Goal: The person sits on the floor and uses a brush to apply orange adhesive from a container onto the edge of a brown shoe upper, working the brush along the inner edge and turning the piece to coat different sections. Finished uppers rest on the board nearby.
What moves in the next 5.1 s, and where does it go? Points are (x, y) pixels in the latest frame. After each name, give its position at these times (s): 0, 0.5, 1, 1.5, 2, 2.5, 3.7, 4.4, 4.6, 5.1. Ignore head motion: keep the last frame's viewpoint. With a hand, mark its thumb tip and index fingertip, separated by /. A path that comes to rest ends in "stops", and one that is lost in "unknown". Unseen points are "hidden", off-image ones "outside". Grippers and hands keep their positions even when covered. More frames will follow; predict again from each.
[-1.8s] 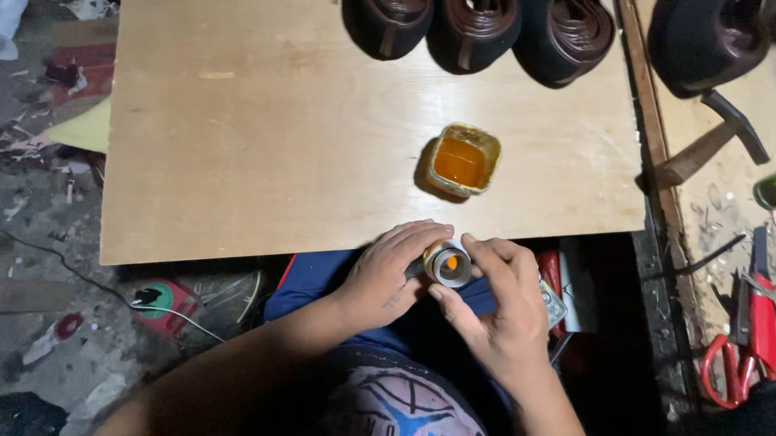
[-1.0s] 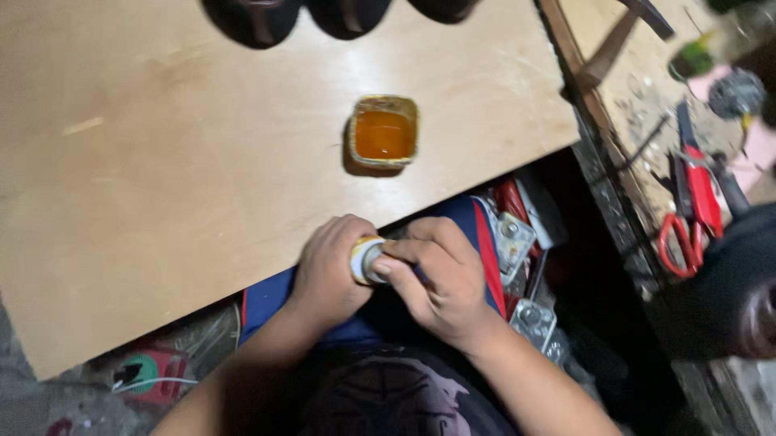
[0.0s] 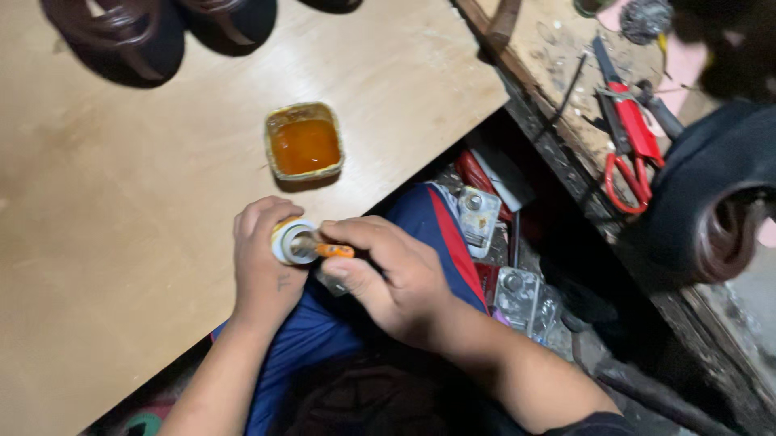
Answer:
small white-necked bottle: (293, 241) (291, 233) (304, 247) (459, 257) (499, 287) (518, 282) (505, 252) (493, 254) stops
orange-handled glue brush: (327, 249) (343, 215) (364, 250) (512, 311) (532, 332) (545, 330) (589, 293) (590, 287) (646, 344) (573, 279)
left hand: (316, 239)/(298, 212) (310, 235)/(289, 206) (322, 242)/(308, 224) (457, 270)/(473, 227) (488, 290)/(520, 266) (501, 284)/(534, 258) (516, 275)/(516, 243) (503, 276)/(505, 245) stops
right hand: (339, 263)/(338, 232) (390, 200)/(384, 187) (386, 261)/(394, 236) (515, 335)/(547, 328) (532, 346)/(544, 341) (556, 346)/(568, 345) (597, 299)/(592, 289) (602, 280)/(582, 275) (657, 343)/(635, 337) (583, 282)/(555, 282)

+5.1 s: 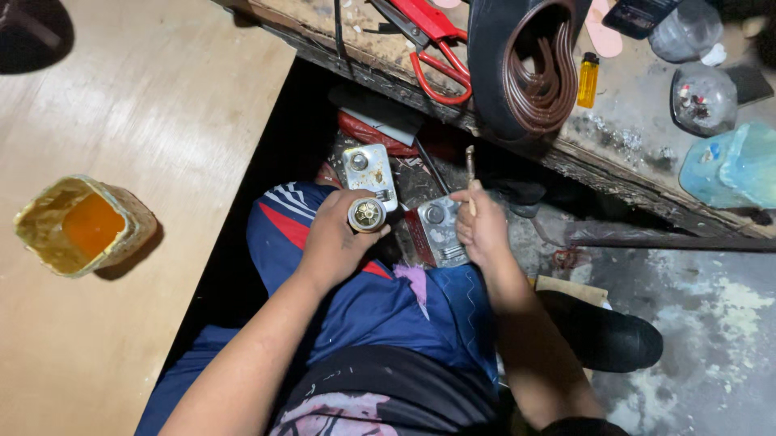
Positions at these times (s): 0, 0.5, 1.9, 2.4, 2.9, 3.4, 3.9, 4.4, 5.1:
small white-necked bottle: (366, 216) (363, 216) (365, 220) (364, 221) (367, 222) (371, 224) (371, 223) (367, 221) (379, 225)
orange-handled glue brush: (472, 185) (550, 196) (515, 187) (489, 182) (543, 190) (570, 206) (542, 206) (538, 196) (461, 202)
right hand: (481, 183)/(459, 197) (542, 189)/(533, 195) (522, 176)/(512, 176) (491, 175)/(483, 180) (541, 188)/(540, 196) (557, 203)/(551, 207) (532, 200)/(529, 212) (541, 185)/(536, 187) (432, 227)/(444, 207)

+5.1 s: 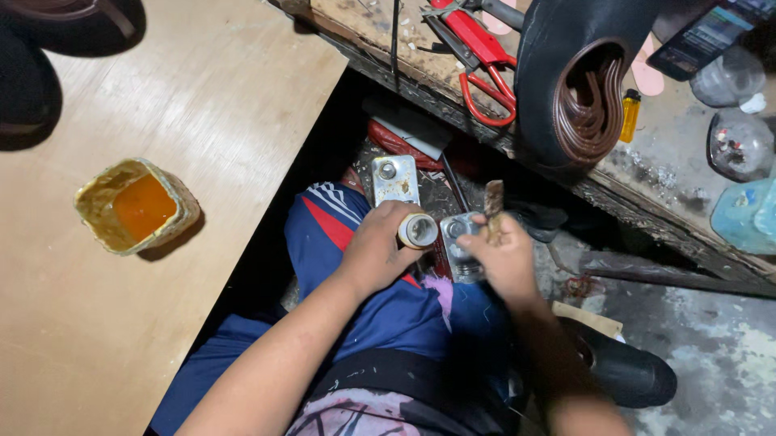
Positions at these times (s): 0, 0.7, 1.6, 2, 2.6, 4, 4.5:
small white-necked bottle: (416, 231) (734, 157) hidden hidden hidden hidden hidden
orange-handled glue brush: (493, 218) outside (385, 170) (267, 169) (243, 186) (158, 241) (197, 236)
black shoe upper with brown lining: hidden hidden outside outside outside outside (73, 394)
left hand: (426, 248)/(422, 217) (388, 291)/(375, 244) (146, 329)/(143, 321) (111, 278)/(99, 269) outside (106, 349)/(89, 373) (174, 312)/(135, 317)
right hand: (462, 239)/(475, 221) (744, 154)/(775, 150) unknown

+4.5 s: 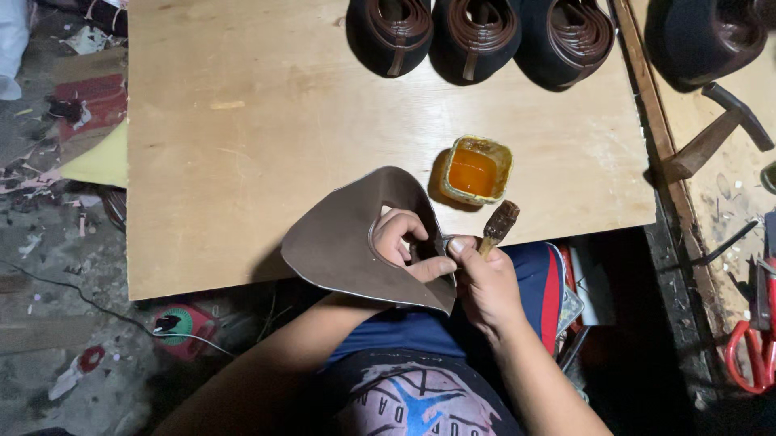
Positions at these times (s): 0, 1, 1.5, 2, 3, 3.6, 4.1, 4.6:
orange-handled glue brush: (492, 236) (541, 196) (519, 172) (537, 166) (484, 227) (478, 242) (498, 179) (501, 179)
black shoe upper with brown lining: (364, 242) (344, 205) (345, 213) (343, 215) (355, 231) (358, 223) (360, 206) (365, 206)
left hand: (452, 266)/(423, 239) (390, 206)/(390, 179) (385, 217)/(388, 187) (384, 214)/(388, 184) (403, 222)/(407, 185) (407, 220)/(410, 181) (400, 207)/(404, 188) (402, 213)/(409, 191)
right hand: (458, 243)/(450, 247) (535, 234)/(545, 200) (530, 180)/(530, 162) (538, 182)/(542, 165) (495, 242)/(495, 225) (498, 249)/(496, 233) (502, 181)/(508, 168) (503, 184)/(511, 168)

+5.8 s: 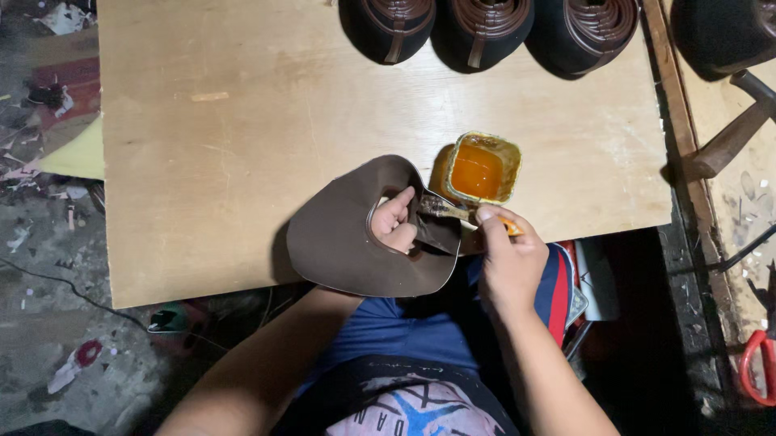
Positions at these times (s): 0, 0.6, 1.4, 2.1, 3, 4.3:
orange-handled glue brush: (468, 216) (472, 219) (449, 237) (445, 246) (455, 253) (412, 218)
black shoe upper with brown lining: (369, 230) (358, 222) (354, 227) (353, 223) (355, 245) (379, 161)
left hand: (413, 226)/(413, 189) (404, 224)/(424, 189) (392, 226)/(398, 196) (397, 218)/(396, 217) (394, 210)/(398, 208) (392, 176)/(390, 177)
right hand: (486, 216)/(482, 211) (490, 225)/(490, 214) (458, 253)/(456, 239) (454, 261)/(454, 251) (467, 262)/(469, 253) (413, 234)/(416, 221)

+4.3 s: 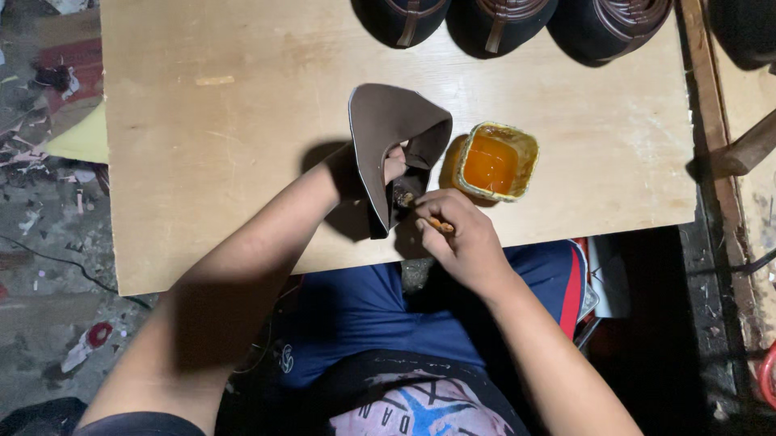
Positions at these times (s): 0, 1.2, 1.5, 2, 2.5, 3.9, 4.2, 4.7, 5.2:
orange-handled glue brush: (424, 213) (446, 223) (530, 181) (560, 230) (436, 236) (439, 223) (441, 217) (435, 223) (434, 224)
black shoe upper with brown lining: (390, 151) (417, 137) (421, 151) (415, 143) (423, 149) (425, 170) (389, 177) (380, 193) (411, 175)
left hand: (403, 167)/(401, 169) (411, 159)/(415, 153) (404, 175)/(399, 170) (393, 174)/(391, 177) (401, 175)/(404, 171) (421, 206)/(420, 182) (421, 201)/(419, 180) (407, 211)/(403, 197) (422, 186)/(417, 180)
right hand: (424, 230)/(428, 216) (450, 230)/(455, 222) (528, 187)/(538, 181) (554, 226)/(567, 222) (418, 236)/(424, 223) (427, 236)/(436, 223) (432, 233)/(441, 219) (439, 221)/(441, 218) (427, 246)/(436, 235)

